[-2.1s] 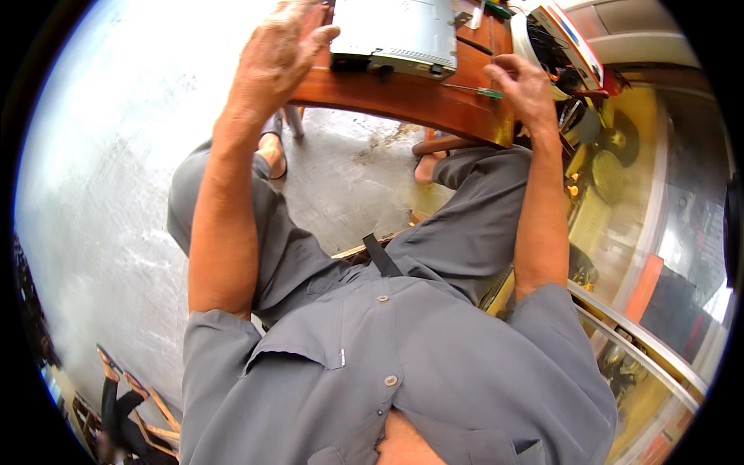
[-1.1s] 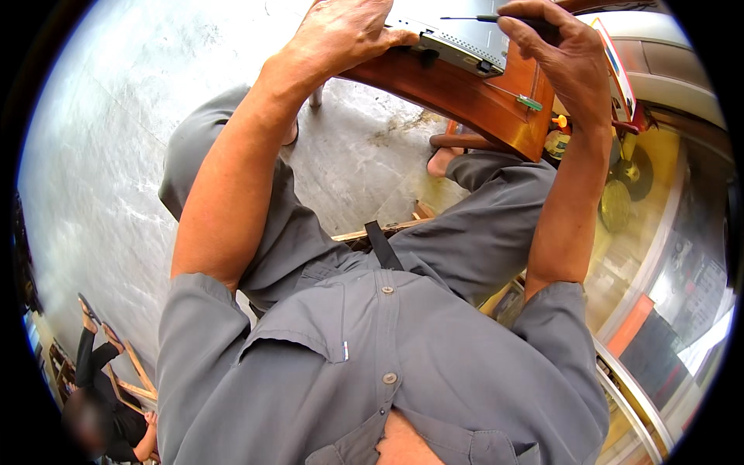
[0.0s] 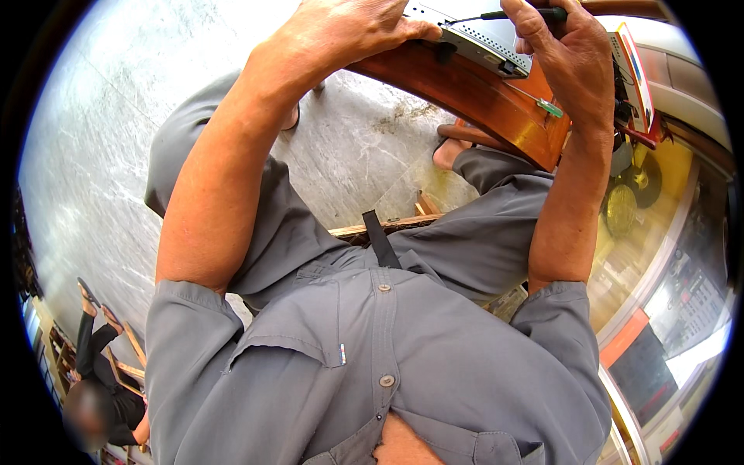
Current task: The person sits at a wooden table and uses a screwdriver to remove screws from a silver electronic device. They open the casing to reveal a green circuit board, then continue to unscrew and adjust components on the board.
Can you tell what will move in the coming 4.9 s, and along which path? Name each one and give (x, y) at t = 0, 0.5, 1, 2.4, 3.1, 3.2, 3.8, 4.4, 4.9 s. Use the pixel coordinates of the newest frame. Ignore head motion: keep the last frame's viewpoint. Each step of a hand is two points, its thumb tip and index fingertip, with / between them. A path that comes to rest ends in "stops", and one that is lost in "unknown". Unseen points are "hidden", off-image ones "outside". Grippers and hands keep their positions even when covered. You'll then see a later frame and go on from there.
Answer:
black-handled screwdriver: (503, 15) (501, 18) (504, 15) (491, 5) outside (495, 2) outside (504, 5) outside
left hand: (431, 25)/outside (431, 23)/outside (430, 22)/outside (486, 18)/(510, 17) (485, 10)/(500, 0) (493, 13)/(507, 3) (485, 26)/(512, 29) (490, 16)/(501, 1) (478, 23)/(515, 18)
right hand: outside/(510, 6) outside/(509, 10) (489, 6)/outside outside/(519, 2) outside outside outside outside/(525, 9) outside

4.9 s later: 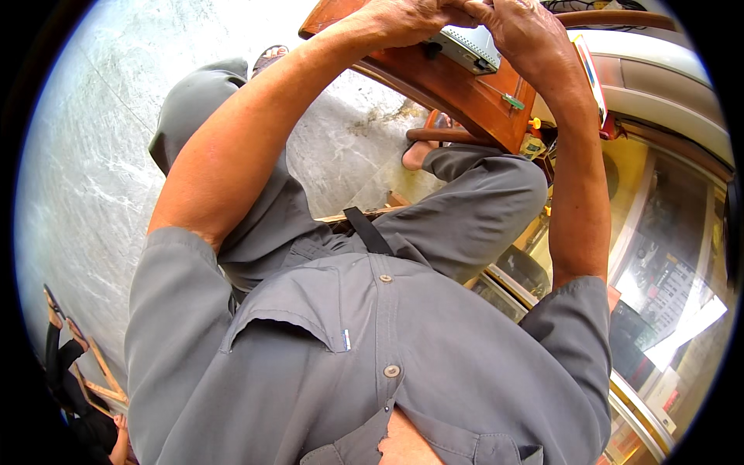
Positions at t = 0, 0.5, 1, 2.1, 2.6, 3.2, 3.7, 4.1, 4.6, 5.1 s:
black-handled screwdriver: (488, 2) (504, 10) (492, 10) (497, 4) hidden hidden hidden hidden hidden hidden
left hand: (464, 29)/(492, 25) (472, 25)/(478, 17) (461, 23)/(486, 26) (463, 24)/(477, 22) (488, 19)/(504, 20) (473, 17)/(480, 12) (474, 19)/(483, 17) (481, 26)/(485, 25) (470, 18)/(475, 15) (471, 18)/(470, 15)
right hand: (483, 4)/(499, 12) (477, 0)/(506, 18) (478, 5)/(497, 13) outside/(499, 11) outside/(501, 8) outside/(497, 16) outside/(501, 16) outside/(495, 5) outside/(498, 15) outside/(495, 12)

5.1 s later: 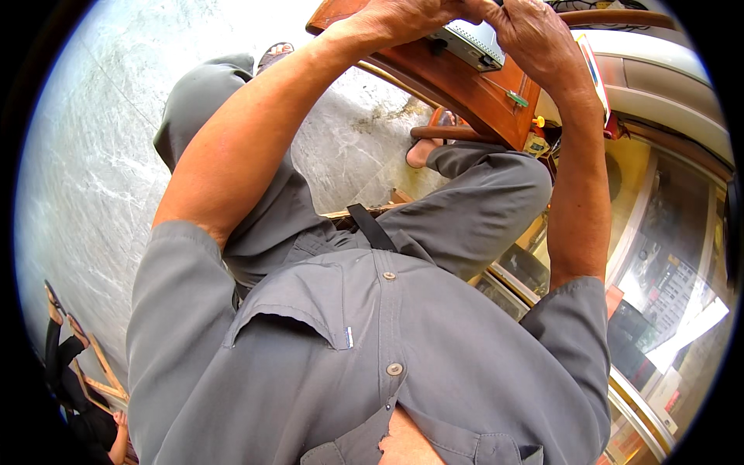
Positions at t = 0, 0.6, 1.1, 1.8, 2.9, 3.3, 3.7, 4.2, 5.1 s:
left hand: (476, 15)/(475, 11) (487, 20)/(482, 12) (488, 22)/(505, 18) (487, 19)/(496, 19) (485, 14)/(491, 11) (487, 21)/(486, 6) (485, 19)/(493, 20) (484, 18)/(493, 14) (491, 22)/(499, 18)

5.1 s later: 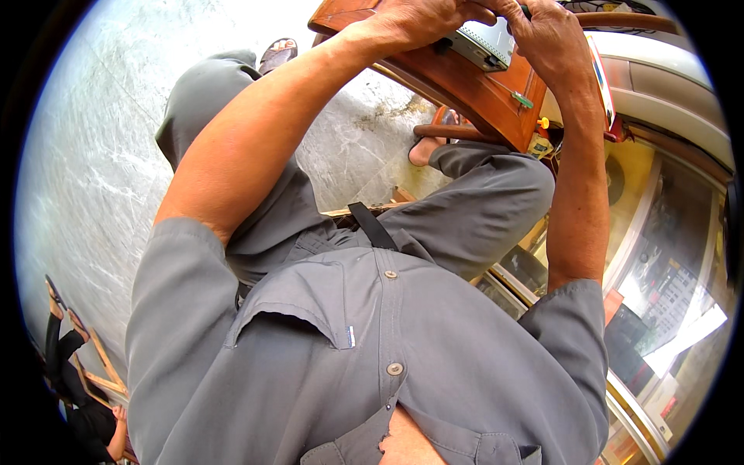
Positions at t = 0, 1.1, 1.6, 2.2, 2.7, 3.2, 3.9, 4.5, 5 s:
black-handled screwdriver: (524, 10) (521, 9) (517, 7) (507, 6) (513, 5) (514, 7) (514, 6) (520, 7) (511, 9)

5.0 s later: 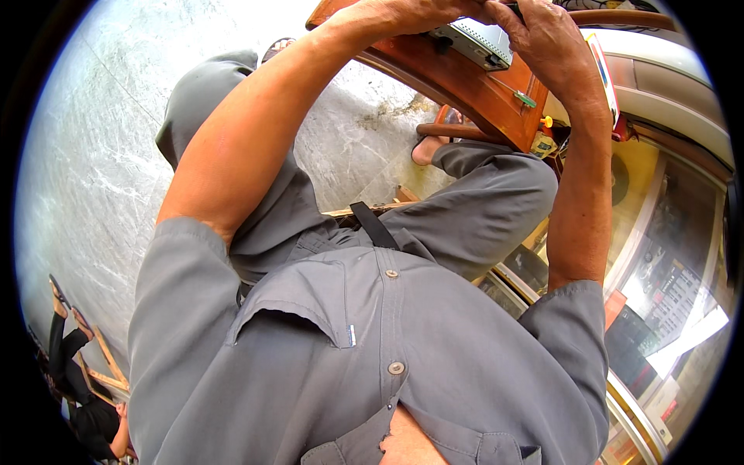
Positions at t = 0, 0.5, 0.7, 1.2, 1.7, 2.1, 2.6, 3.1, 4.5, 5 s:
black-handled screwdriver: (513, 7) (518, 6) hidden hidden hidden hidden (498, 5) hidden hidden hidden
left hand: (494, 18)/(502, 21) (496, 19)/(501, 16) (481, 14)/(480, 11) (489, 17)/(501, 13) (497, 16)/(506, 9) (501, 19)/(514, 18) (484, 13)/(490, 8) (481, 11)/(491, 8) (492, 13)/(501, 10) (494, 12)/(507, 7)
right hand: (494, 3)/(511, 8) outside/(516, 13) (503, 2)/(516, 10) outside/(518, 13) outside outside/(518, 4) outside/(521, 5) outside outside/(525, 13) outside/(523, 4)

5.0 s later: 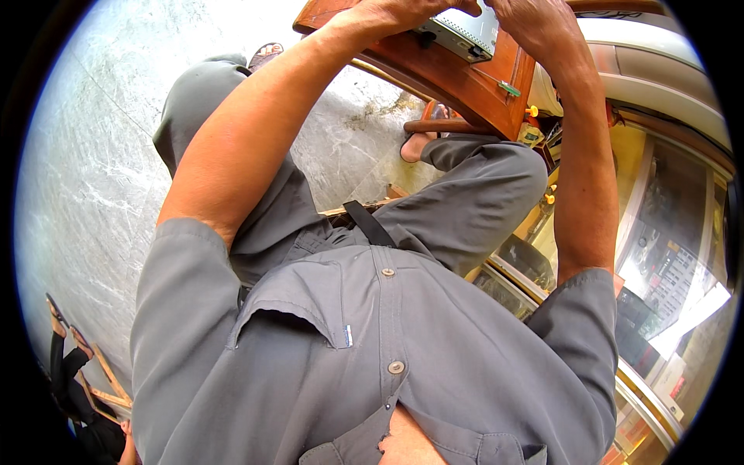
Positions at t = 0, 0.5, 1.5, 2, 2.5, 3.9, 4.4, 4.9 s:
left hand: (475, 5)/outside outside/(470, 2) (476, 8)/(479, 2) (472, 11)/outside (434, 10)/(433, 4) (434, 5)/(424, 3) (438, 4)/(423, 5) (432, 8)/(425, 6)

